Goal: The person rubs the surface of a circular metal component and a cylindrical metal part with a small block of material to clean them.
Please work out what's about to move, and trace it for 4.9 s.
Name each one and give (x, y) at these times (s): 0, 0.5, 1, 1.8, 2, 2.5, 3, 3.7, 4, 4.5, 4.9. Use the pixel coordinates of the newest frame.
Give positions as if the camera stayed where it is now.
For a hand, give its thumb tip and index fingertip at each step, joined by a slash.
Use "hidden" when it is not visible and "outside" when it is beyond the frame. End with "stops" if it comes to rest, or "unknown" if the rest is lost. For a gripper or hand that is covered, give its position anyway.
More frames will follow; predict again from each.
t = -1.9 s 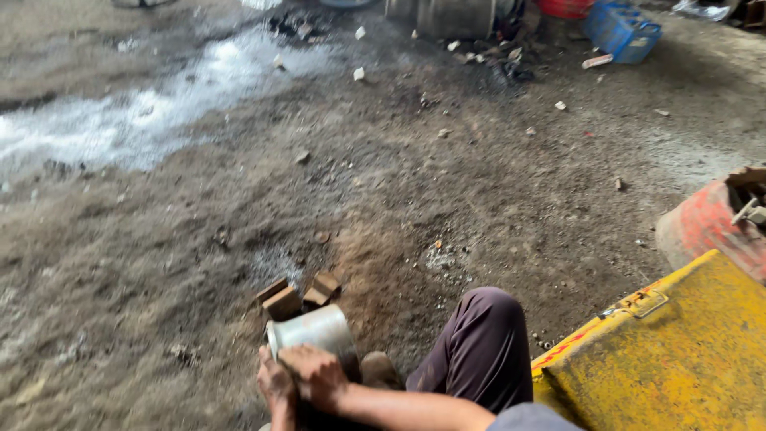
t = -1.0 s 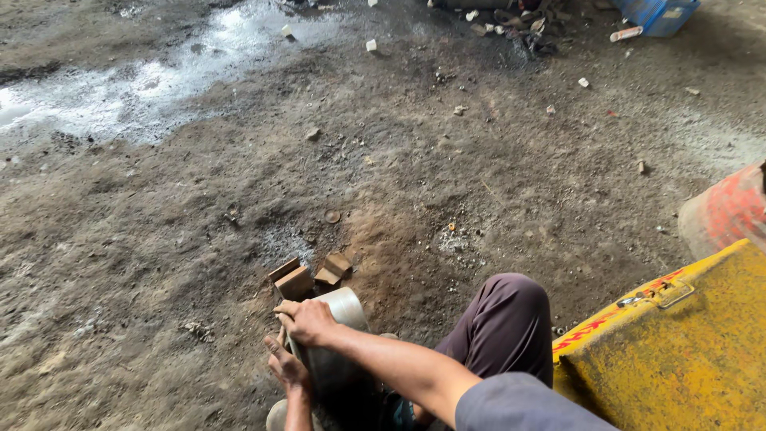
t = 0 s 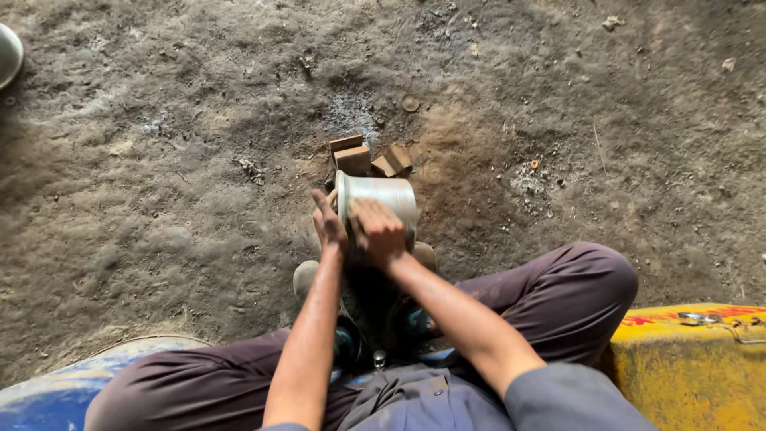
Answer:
silver cylindrical metal pot: (377, 215) (376, 216) (377, 209) (376, 213) (372, 214) (374, 211) (373, 206) (359, 208) (357, 205) (361, 214) (363, 216)
small brown sandpaper piece: (354, 206) (358, 219) (356, 215) (355, 207) (343, 181) (340, 202) (340, 197) (387, 190) (403, 188) (405, 199) (403, 215)
left hand: (314, 191)/(341, 188) (315, 193)/(343, 188) (327, 189)/(342, 190) (330, 191)/(343, 196) (324, 190)/(337, 196) (322, 189)/(337, 195) (321, 187)/(336, 192) (324, 189)/(329, 200) (328, 187)/(328, 193) (334, 190)/(332, 192) (336, 191)/(332, 192)
right hand: (353, 209)/(355, 203) (357, 237)/(356, 218) (351, 217)/(352, 206) (356, 227)/(354, 208) (341, 189)/(346, 191) (345, 212)/(347, 211) (342, 209)/(344, 203) (369, 220)/(358, 202) (388, 208)/(392, 202) (394, 209)/(393, 206) (395, 227)/(398, 220)

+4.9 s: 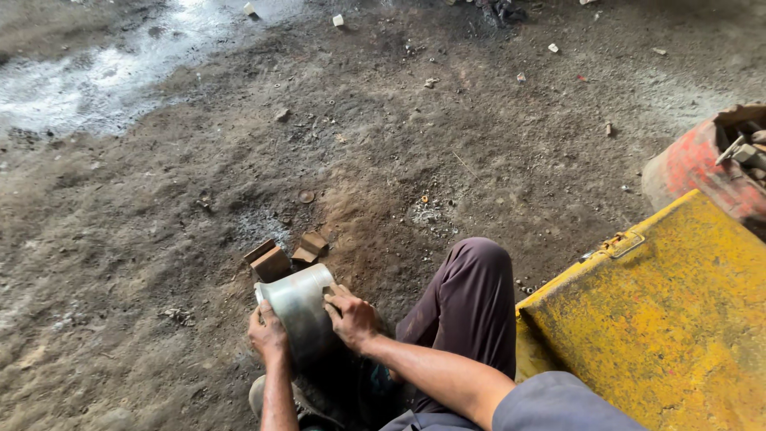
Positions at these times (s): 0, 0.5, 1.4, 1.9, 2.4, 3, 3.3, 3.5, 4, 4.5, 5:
silver cylindrical metal pot: (300, 311) (308, 317) (308, 319) (310, 320) (310, 319) (306, 319) (305, 318) (304, 318) (307, 319) stops
small brown sandpaper piece: (329, 291) (335, 280) (339, 289) (341, 285) (331, 281) (317, 286) (312, 286) (316, 276) (313, 286) (319, 292) (299, 317)
left hand: (264, 300)/(264, 305) (269, 303)/(265, 304) (268, 307)/(262, 311) (268, 307)/(263, 312) (268, 308)/(262, 313) (267, 308)/(263, 310) (267, 307)/(261, 310) (266, 307)/(260, 310) (268, 309)/(262, 313) (269, 309)/(264, 311) (255, 326)/(286, 330)
right hand: (326, 304)/(327, 297) (327, 284)/(332, 275) (328, 293)/(339, 288) (330, 291)/(342, 287) (327, 284)/(333, 278) (321, 289)/(322, 292) (318, 291)/(310, 290) (319, 281)/(312, 278) (312, 294)/(308, 289) (321, 308)/(314, 292) (300, 330)/(292, 316)

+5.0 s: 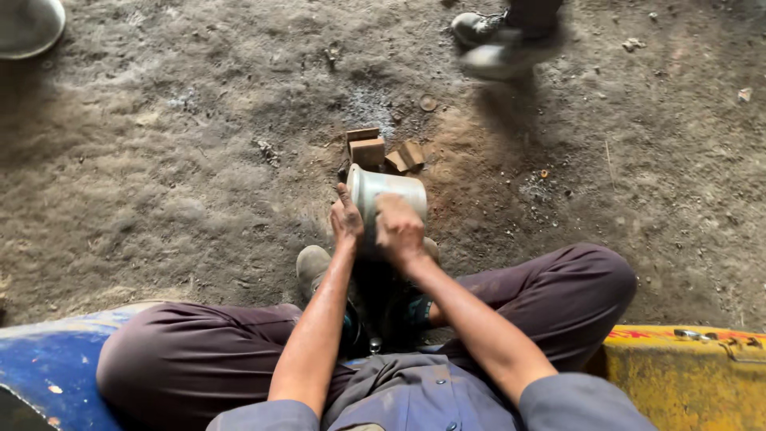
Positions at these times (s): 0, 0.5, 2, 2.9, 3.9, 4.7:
small brown sandpaper piece: (385, 201) (350, 172) (343, 181) (345, 192) (373, 178) (357, 165)
left hand: (341, 184)/(359, 202) (335, 199)/(352, 206) (331, 198)/(350, 209) (327, 195)/(349, 195) (325, 192)/(342, 193) (325, 192)/(340, 193)
right hand: (380, 212)/(379, 196) (349, 172)/(347, 166) (346, 189)/(342, 179) (350, 201)/(348, 189) (374, 188)/(365, 177) (354, 166)/(352, 161)

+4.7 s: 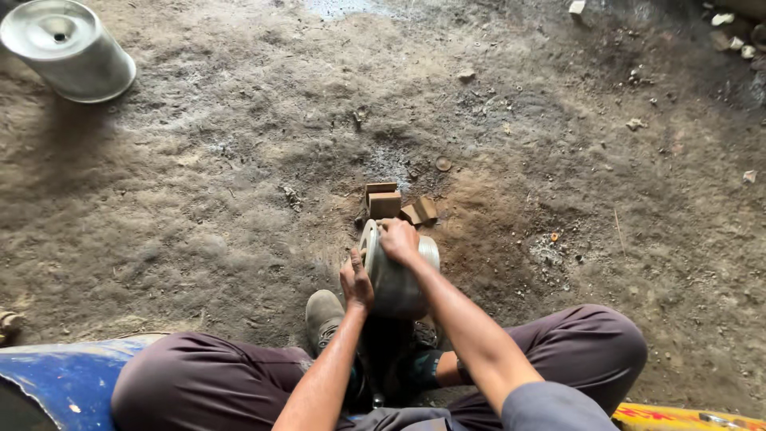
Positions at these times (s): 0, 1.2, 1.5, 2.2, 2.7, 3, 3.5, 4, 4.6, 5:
small brown sandpaper piece: (382, 225) (396, 239) (398, 235) (423, 234) (434, 238) (433, 236) (431, 233) (434, 246) (434, 244) (431, 240)
left hand: (351, 250)/(364, 250) (362, 238)/(370, 246) (357, 237)/(366, 239) (361, 239)/(365, 246) (365, 240)/(363, 241) (367, 244)/(368, 244) (376, 224)/(373, 234) (378, 227)/(367, 238) (373, 224)/(362, 232) (370, 226)/(365, 234)
right hand: (379, 227)/(378, 222) (398, 246)/(397, 238) (400, 241)/(396, 236) (420, 238)/(418, 234) (427, 236)/(433, 233) (426, 231)/(430, 234) (425, 226)/(429, 229) (427, 242)/(436, 240) (428, 238)/(431, 241) (425, 237)/(427, 246)

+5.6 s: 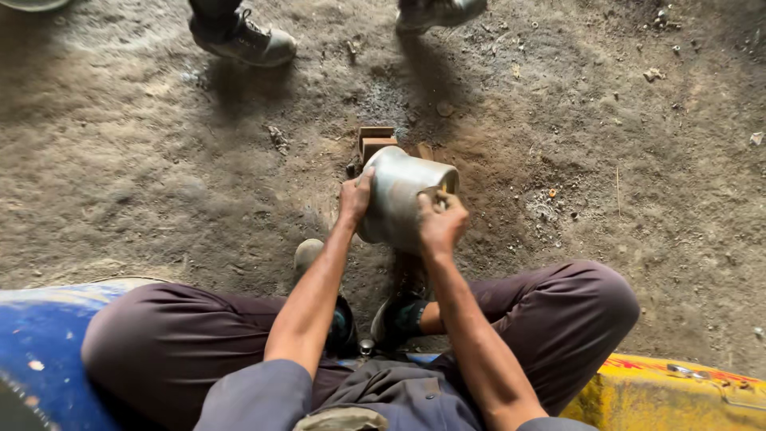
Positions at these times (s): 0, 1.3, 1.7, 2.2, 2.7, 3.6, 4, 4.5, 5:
silver cylindrical metal pot: (407, 199) (376, 183) (370, 183) (371, 184) (368, 183) (375, 178) (372, 181) (372, 178) (371, 174)
small brown sandpaper piece: (433, 194) (419, 163) (416, 170) (340, 147) (412, 168) (421, 184) (359, 133) (420, 172) (414, 154)
left hand: (368, 166)/(373, 182) (378, 195)/(350, 159) (398, 208)/(370, 166) (398, 209)/(371, 174) (392, 210)/(368, 167) (398, 204)/(376, 163) (395, 200)/(378, 164) (396, 205)/(374, 162) (393, 199)/(373, 159)
right hand: (422, 197)/(436, 193) (417, 168)/(426, 154) (413, 174)/(418, 157) (348, 151)/(341, 148) (411, 174)/(414, 164) (418, 182)/(428, 169) (378, 151)/(369, 132) (417, 176)/(421, 169) (411, 160)/(410, 152)

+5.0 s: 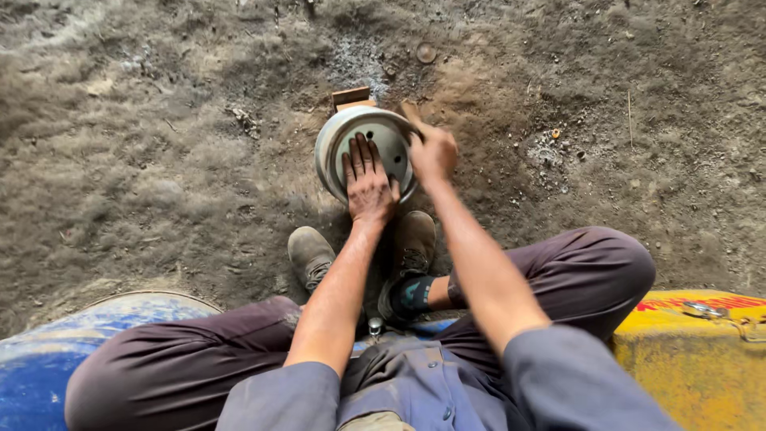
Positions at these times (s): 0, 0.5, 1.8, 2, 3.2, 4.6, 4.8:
silver cylindrical metal pot: (367, 157) (367, 157) (384, 174) (384, 174) (377, 166) (379, 170) (379, 173)
small brown sandpaper piece: (413, 129) (409, 126) (385, 198) (384, 197) (417, 137) hidden hidden
left hand: (395, 181)/(367, 141) (382, 172)/(368, 139) (389, 201)/(376, 193) (386, 201)/(377, 193) (400, 125)/(403, 118) (342, 160)/(337, 158) (371, 125)/(371, 127)
right hand: (411, 137)/(408, 127) (411, 135)/(415, 133) (392, 207)/(394, 195) (390, 207)/(392, 195) (414, 146)/(423, 133) (414, 153)/(426, 145) (413, 157)/(425, 149)

